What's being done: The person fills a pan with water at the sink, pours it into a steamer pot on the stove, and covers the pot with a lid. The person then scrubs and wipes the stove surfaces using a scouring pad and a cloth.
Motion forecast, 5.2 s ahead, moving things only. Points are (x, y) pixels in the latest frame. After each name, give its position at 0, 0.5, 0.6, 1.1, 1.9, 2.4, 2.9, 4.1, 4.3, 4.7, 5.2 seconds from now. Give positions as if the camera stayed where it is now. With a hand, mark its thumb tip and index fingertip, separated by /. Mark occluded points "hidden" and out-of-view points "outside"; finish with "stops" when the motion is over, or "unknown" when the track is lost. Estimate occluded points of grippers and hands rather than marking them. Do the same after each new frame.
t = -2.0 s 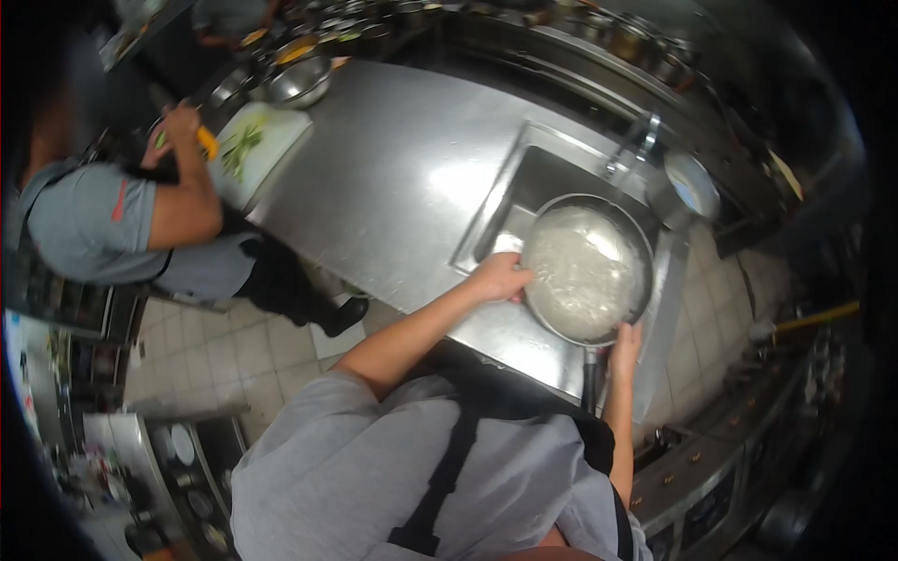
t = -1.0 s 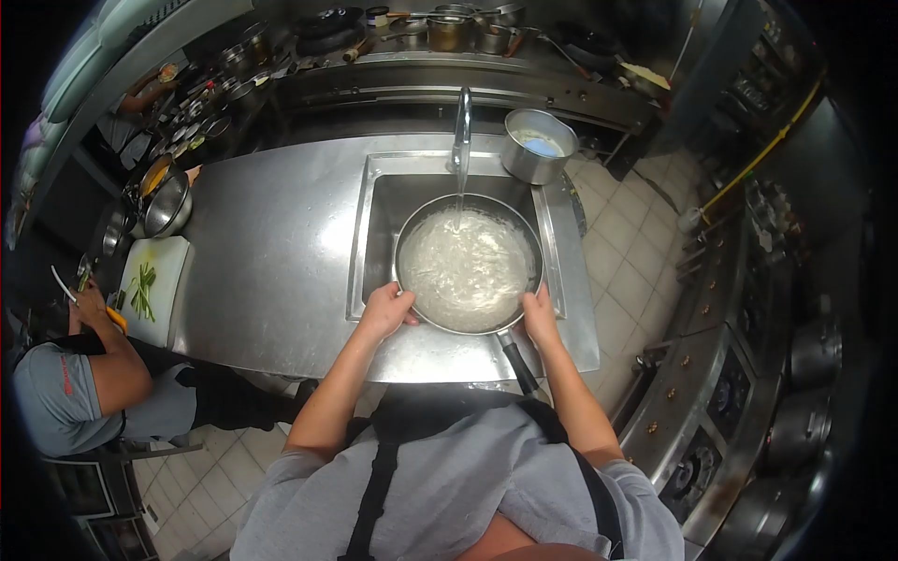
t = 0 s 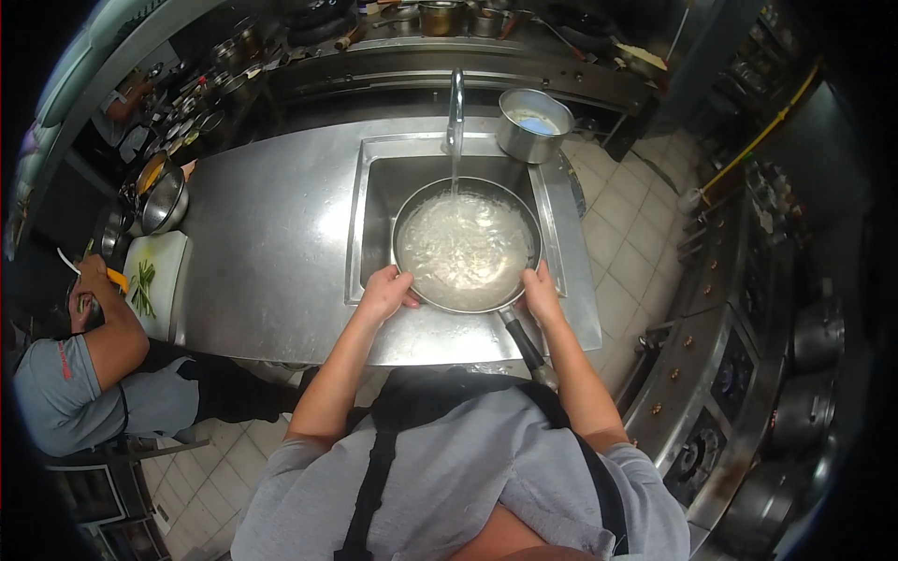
left hand: (410, 275)/(414, 277) (410, 274)/(413, 280) (409, 275)/(413, 280) (407, 274)/(411, 281) (410, 275)/(414, 281) (411, 272)/(414, 279) (415, 270)/(422, 273) (467, 160)/(445, 148) (465, 161)/(444, 150) (447, 161)/(440, 144) (394, 219)/(402, 227)

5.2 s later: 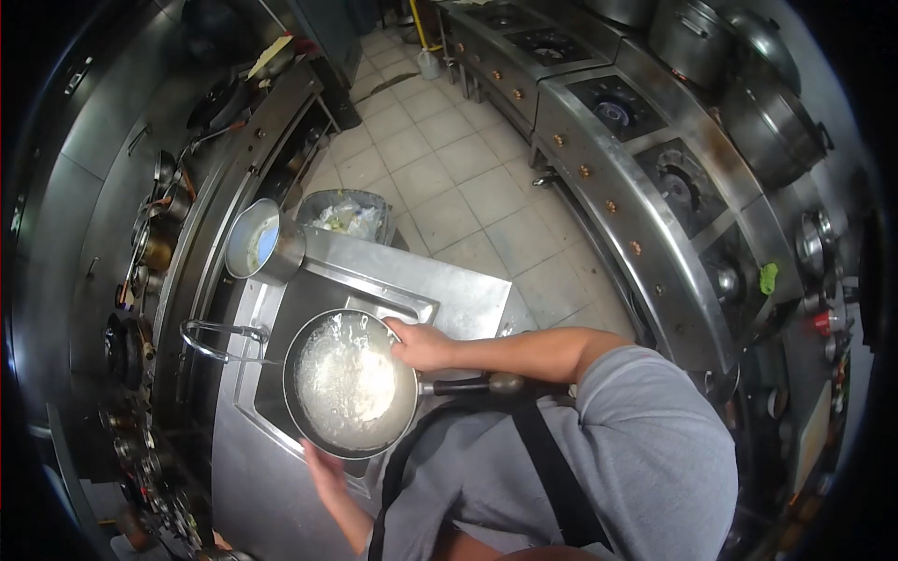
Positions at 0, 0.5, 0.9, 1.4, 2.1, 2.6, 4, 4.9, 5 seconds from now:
orange frying pan with black handle: (351, 383) (363, 373) (458, 317) (686, 239) (822, 205) (843, 159) (848, 157) (836, 122) (834, 116)
left hand: (303, 439)/(316, 425) (347, 444)/(347, 426) (401, 400)/(403, 376) (629, 279)/(618, 263) (815, 217)/(809, 188) (838, 147)/(832, 141) (833, 134)/(836, 158) (819, 139)/(829, 160) (819, 144)/(829, 162)
right hand: (396, 346)/(386, 322) (416, 338)/(407, 311) (542, 297)/(534, 255) (734, 263)/(736, 234) (846, 254)/(843, 234) unknown

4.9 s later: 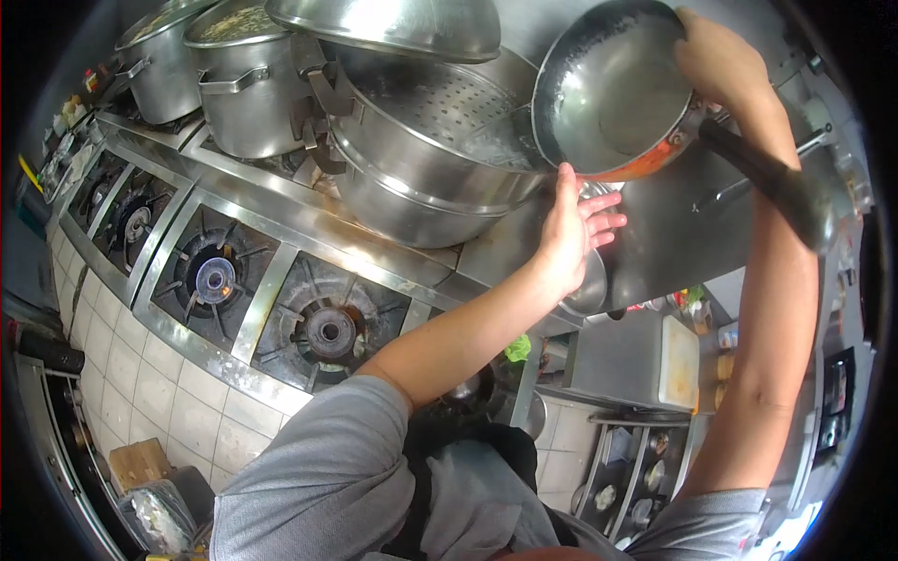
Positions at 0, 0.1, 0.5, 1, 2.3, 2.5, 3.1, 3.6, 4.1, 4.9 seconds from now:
orange frying pan with black handle: (617, 91) (615, 91) (665, 184) (643, 429) (375, 478) (362, 464) (296, 416) (258, 385) hidden hidden
left hand: (562, 165)/(593, 176) (564, 171)/(594, 181) (599, 243)/(608, 255) (581, 417)/(587, 407) (428, 464)/(450, 459) (428, 464)/(448, 460) (200, 424)/(217, 421) (168, 396)/(182, 370) (166, 391)/(179, 366) (186, 408)/(191, 398)
right hand: (698, 39)/(683, 6) (684, 52)/(680, 11) (758, 245)/(785, 201) (532, 506)/(538, 498) (340, 514)/(340, 514) (330, 502)/(330, 502) (256, 455)/(261, 460) (235, 408)/(240, 409) (202, 371)/(207, 360) (308, 509)/(315, 503)

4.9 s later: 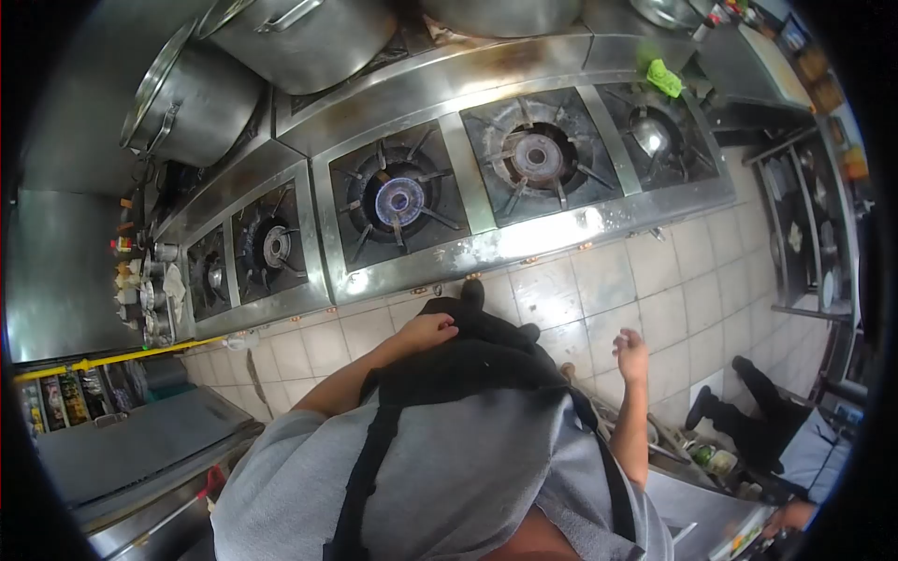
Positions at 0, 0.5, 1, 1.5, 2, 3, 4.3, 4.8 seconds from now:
left hand: (456, 333)/(451, 324) (449, 305)/(456, 306) (425, 308)/(424, 304) (438, 341)/(435, 348) (451, 346)/(448, 353) (460, 345)/(457, 349) (463, 360)/(461, 366) (426, 397)/(425, 399)
right hand: (620, 341)/(620, 332) (609, 206)/(612, 201) unknown

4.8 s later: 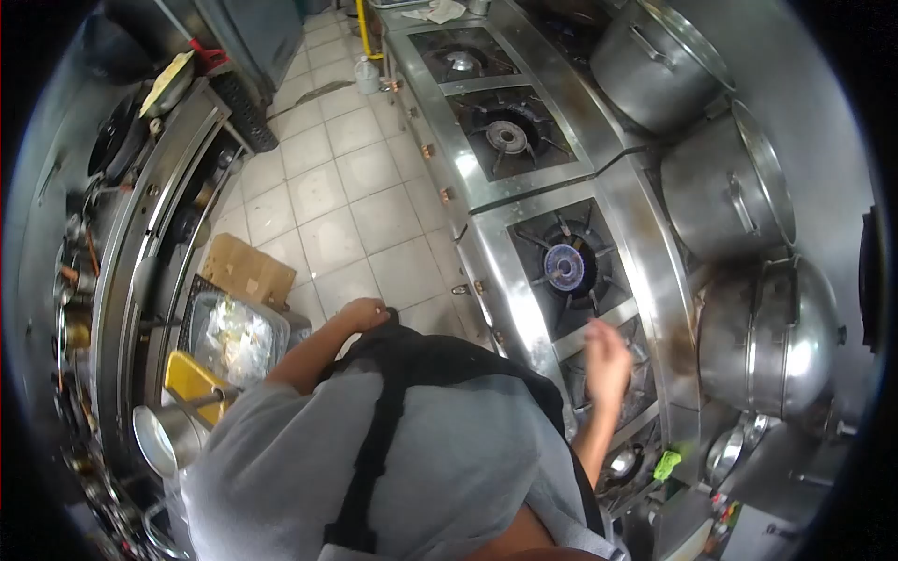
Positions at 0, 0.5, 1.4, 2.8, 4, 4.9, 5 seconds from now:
left hand: (386, 318)/(379, 315) (303, 294)/(301, 294) (322, 132)/(320, 136) (401, 43)/(401, 45) (366, 76)/(362, 80) (397, 96)/(403, 108) (398, 97)/(402, 109)
right hand: (594, 331)/(597, 321) (425, 280)/(431, 274) (390, 131)/(394, 132) (400, 75)/(407, 80) (371, 99)/(375, 105) (428, 161)/(427, 158) (426, 159)/(426, 159)

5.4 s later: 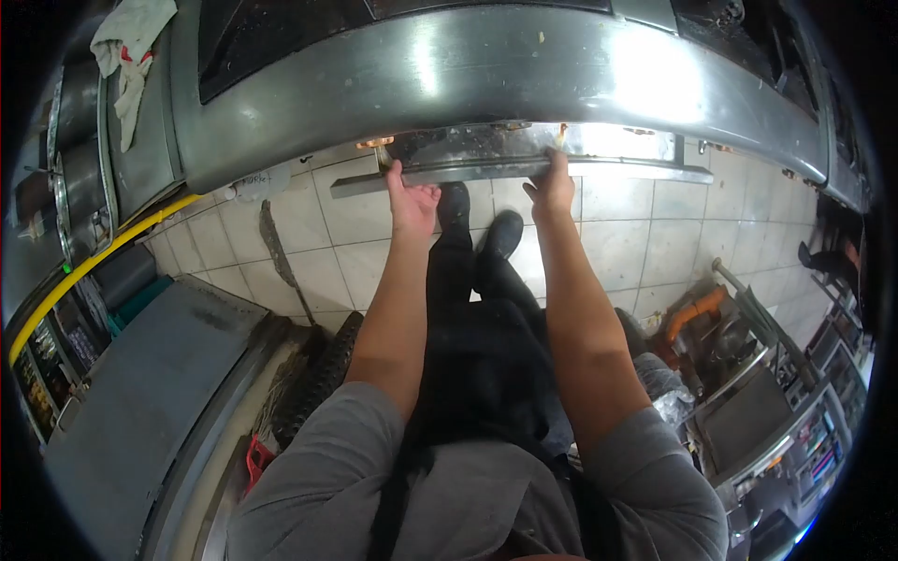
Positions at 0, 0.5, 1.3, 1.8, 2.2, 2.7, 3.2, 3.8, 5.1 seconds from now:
long steel drip tray: (512, 154) (532, 155) (618, 164) (618, 164) (618, 164) (644, 183) (584, 160) (593, 150) hidden
black scouring pad: hidden hidden (458, 158) (686, 273) (621, 354) (586, 405) (621, 287) (614, 187) (585, 422)
left hand: (391, 159)/(414, 164) (423, 165)/(405, 141) (466, 177)/(443, 144) (529, 251)/(519, 237) (459, 182)/(468, 181) (456, 157)/(467, 162) (461, 176)/(466, 174) (465, 169)/(468, 172) (453, 320)/(457, 287)
right hand: (552, 149)/(544, 155) (554, 155)/(541, 161) (524, 211)/(514, 215) (696, 268)/(686, 256) (608, 362)/(601, 362) (592, 401)/(574, 406) (645, 256)/(603, 255) (627, 179)/(616, 174) (581, 424)/(577, 425)

